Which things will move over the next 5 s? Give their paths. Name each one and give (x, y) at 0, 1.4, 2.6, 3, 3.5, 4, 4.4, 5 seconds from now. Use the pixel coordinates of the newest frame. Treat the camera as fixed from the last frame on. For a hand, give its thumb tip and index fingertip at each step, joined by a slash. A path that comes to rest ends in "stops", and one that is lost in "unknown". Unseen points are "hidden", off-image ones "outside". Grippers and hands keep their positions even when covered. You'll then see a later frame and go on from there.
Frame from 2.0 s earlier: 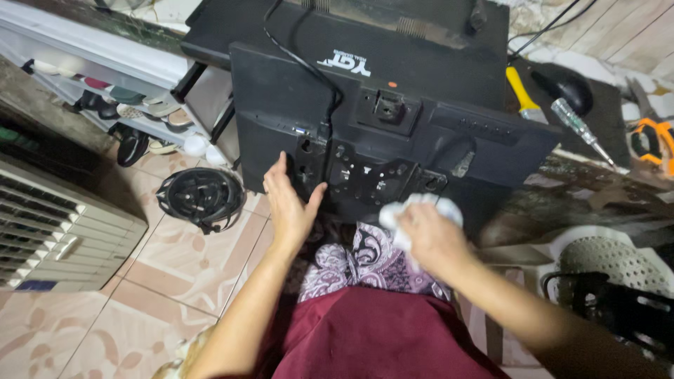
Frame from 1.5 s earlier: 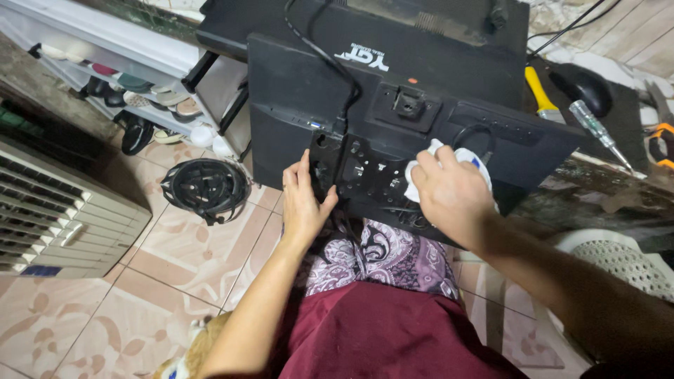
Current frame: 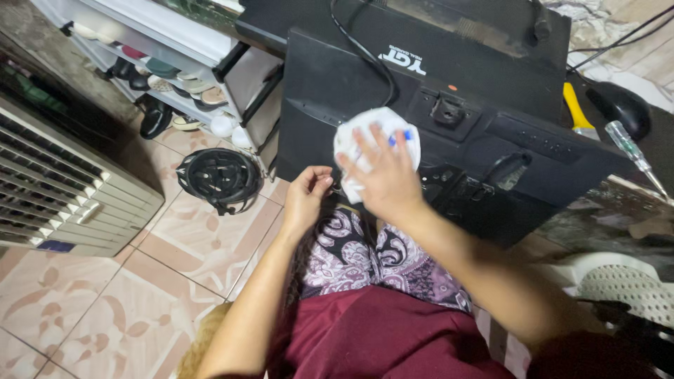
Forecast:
black monitor with mounting bracket: (434, 149) (428, 141) (428, 139) (429, 138) (424, 130) (429, 133) (426, 133) (423, 138)
white cloth: (376, 149) (419, 158) (453, 136) (472, 117) (519, 76) (555, 71) stops
clear-handled tester screwdriver: (635, 156) (635, 156) (635, 156) (635, 156) (635, 156) (628, 143) (623, 133) outside
left hand: (330, 178)/(332, 171) (363, 164)/(379, 132) (428, 118)/(430, 90) (423, 103)/(426, 93) (436, 110)/(435, 92) (443, 129)/(430, 101) (439, 125)/(430, 102) (432, 122)/(432, 97)
right hand: (359, 180)/(341, 153) (438, 167)/(431, 152) (444, 124)/(452, 93) (481, 87)/(470, 64) (559, 46)/(608, 30) (567, 115)/(585, 95) (601, 139)/(617, 127) (642, 113)/(668, 90)

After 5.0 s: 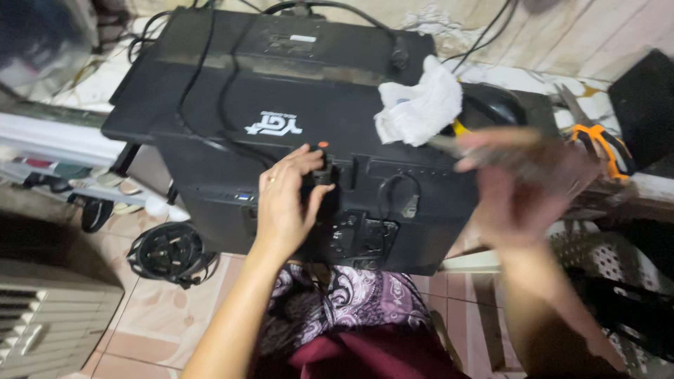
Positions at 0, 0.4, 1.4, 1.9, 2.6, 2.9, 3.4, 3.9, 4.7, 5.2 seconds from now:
clear-handled tester screwdriver: (487, 156) (361, 237) (338, 274) (274, 288) (232, 269) (195, 288) (202, 248) (199, 238) (232, 206) (227, 212)
left hand: (326, 186)/(315, 166) (316, 179)/(304, 158) (328, 181)/(272, 138) (327, 179)/(264, 134) (312, 185)/(308, 163) (303, 173)/(303, 162) (307, 176)/(305, 164) (300, 178)/(300, 159) (302, 173)/(298, 168) (298, 183)/(301, 163)
right hand: (480, 154)/(491, 132) (360, 219)/(376, 211) (360, 215)/(372, 213) (320, 223)/(322, 223) (289, 204)/(286, 195) (264, 240)/(273, 213) (245, 284)/(273, 259) (210, 255)/(247, 244) (223, 260)/(266, 252) (233, 250)/(262, 236)

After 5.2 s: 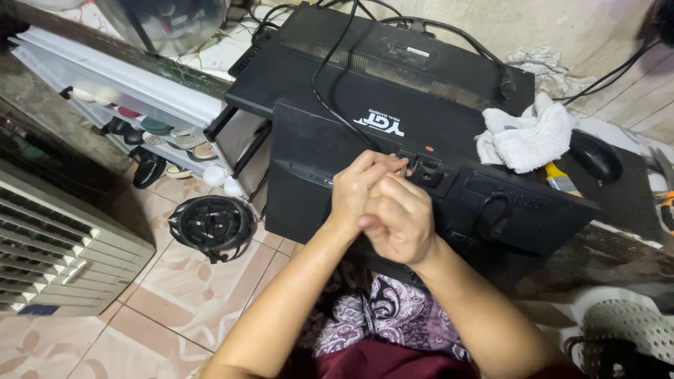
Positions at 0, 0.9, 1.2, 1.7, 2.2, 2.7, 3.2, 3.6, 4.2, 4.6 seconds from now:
clear-handled tester screwdriver: (401, 179) (400, 185) (403, 179) (405, 190) (403, 197) (395, 193) (395, 207) (401, 204) (502, 126) (505, 152)
left hand: (395, 177)/(404, 160) (406, 166)/(394, 170) (407, 168)/(392, 176) (404, 166)/(396, 168) (398, 177)/(396, 168) (399, 178)/(410, 158) (407, 171)/(406, 165) (404, 176)/(393, 167) (442, 197)/(419, 158) (432, 185)/(417, 160)
right hand: (351, 220)/(370, 216) (353, 239)/(372, 221) (357, 244)/(372, 226) (383, 214)/(387, 201) (375, 218)/(387, 202) (374, 209)/(383, 208) (373, 226)/(385, 216) (378, 229)/(389, 217) (554, 100)/(548, 92) (516, 142)/(524, 128)

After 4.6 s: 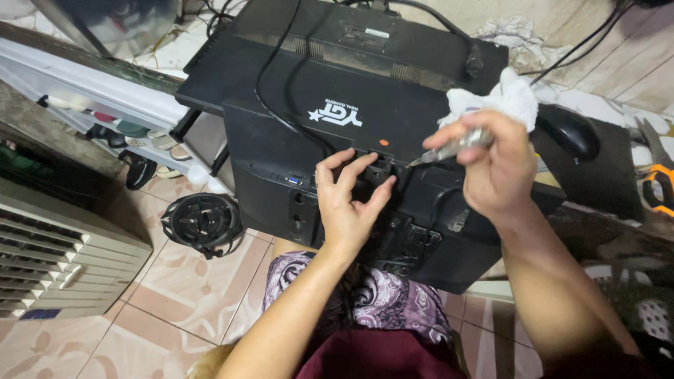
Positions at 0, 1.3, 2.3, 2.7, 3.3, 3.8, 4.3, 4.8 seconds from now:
black monitor with mounting bracket: (372, 200) (375, 203) (372, 204) (374, 206) (378, 216) (382, 227) stops
clear-handled tester screwdriver: (451, 148) (414, 209) (453, 128) (459, 151) (447, 206) (403, 188) (454, 204) (431, 243)
left hand: (389, 183)/(370, 158) (390, 185)/(373, 161) (389, 186)/(372, 161) (391, 187)/(374, 160) (392, 193)/(380, 164) (397, 196)/(387, 157) stops
right hand: (461, 137)/(468, 121) (410, 234)/(425, 217) (486, 104)/(481, 88) (488, 144)/(494, 125) (465, 209)/(475, 203) (410, 195)/(409, 177) (466, 217)/(464, 206) (441, 251)/(458, 249)

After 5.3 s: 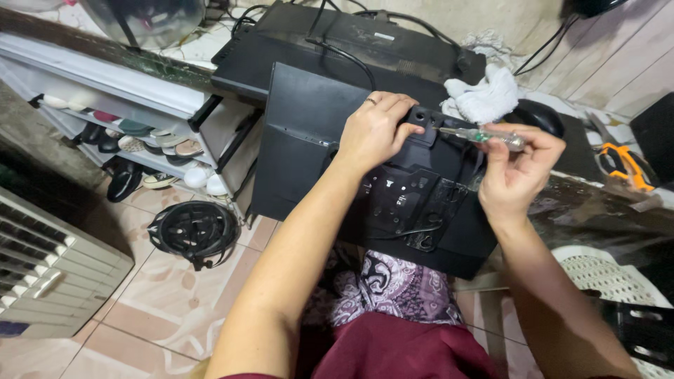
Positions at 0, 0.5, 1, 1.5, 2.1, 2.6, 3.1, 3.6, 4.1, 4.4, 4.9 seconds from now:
clear-handled tester screwdriver: (479, 136) (475, 143) (467, 148) (439, 119) (423, 116) (416, 105) (415, 110) (408, 112) stops
left hand: (421, 128)/(413, 107) (425, 131)/(415, 104) (425, 132)/(379, 84) (425, 129)/(376, 78) (418, 127)/(374, 80) (405, 119)/(399, 101) (399, 112)/(401, 106) (397, 112)/(397, 109) (398, 114)/(396, 109) (398, 115)/(394, 111) (401, 114)/(392, 113)
right hand: (492, 140)/(517, 140) (482, 149)/(514, 147) (465, 158)/(502, 154) (441, 127)/(469, 120) (419, 119)/(445, 110) (399, 103)/(425, 101) (399, 111)/(422, 103) (401, 116)/(412, 100) (396, 115)/(407, 95) (401, 119)/(404, 90) (392, 125)/(407, 102)

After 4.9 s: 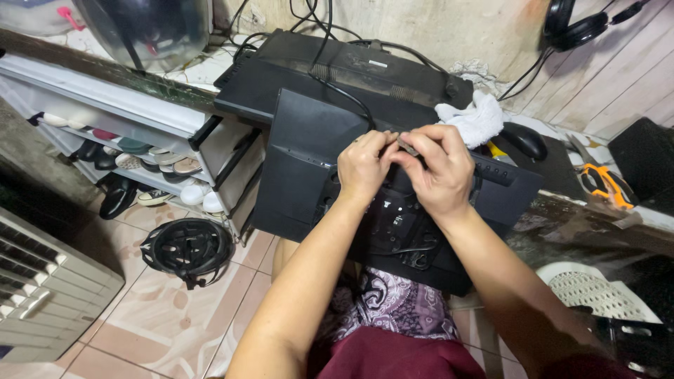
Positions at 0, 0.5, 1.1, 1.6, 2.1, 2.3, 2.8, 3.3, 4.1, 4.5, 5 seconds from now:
black monitor with mounting bracket: (396, 193) (394, 194) (396, 186) (398, 180) (399, 182) (397, 183) (399, 182) (394, 179) (409, 168) (408, 169) (408, 174)
clear-handled tester screwdriver: (406, 144) (401, 143) (390, 134) (391, 147) (391, 159) (420, 149) (484, 128) (539, 110) (568, 142) (568, 142) hidden
orange and black scissors: (594, 172) (594, 172) (594, 172) (594, 172) (594, 172) (594, 172) (594, 172) (594, 172) (597, 172) (596, 161) (521, 140)
left hand: (397, 140)/(389, 139) (398, 143)/(391, 140) (389, 146)/(386, 137) (391, 151)/(395, 132) (390, 155)/(393, 135) (388, 152)/(386, 145) (386, 149)/(384, 144) (388, 136)/(389, 125) (554, 202)/(559, 194) (548, 202)/(552, 193) (477, 108)/(462, 86)
right hand: (392, 152)/(407, 132) (415, 145)/(411, 138) (383, 137)/(391, 154) (367, 158)/(379, 162) (359, 158)/(386, 170) (381, 137)/(385, 146) (366, 148)/(374, 155) (515, 118)/(538, 102) (580, 185)/(608, 181) (583, 174)/(614, 169) (519, 193)/(547, 162)

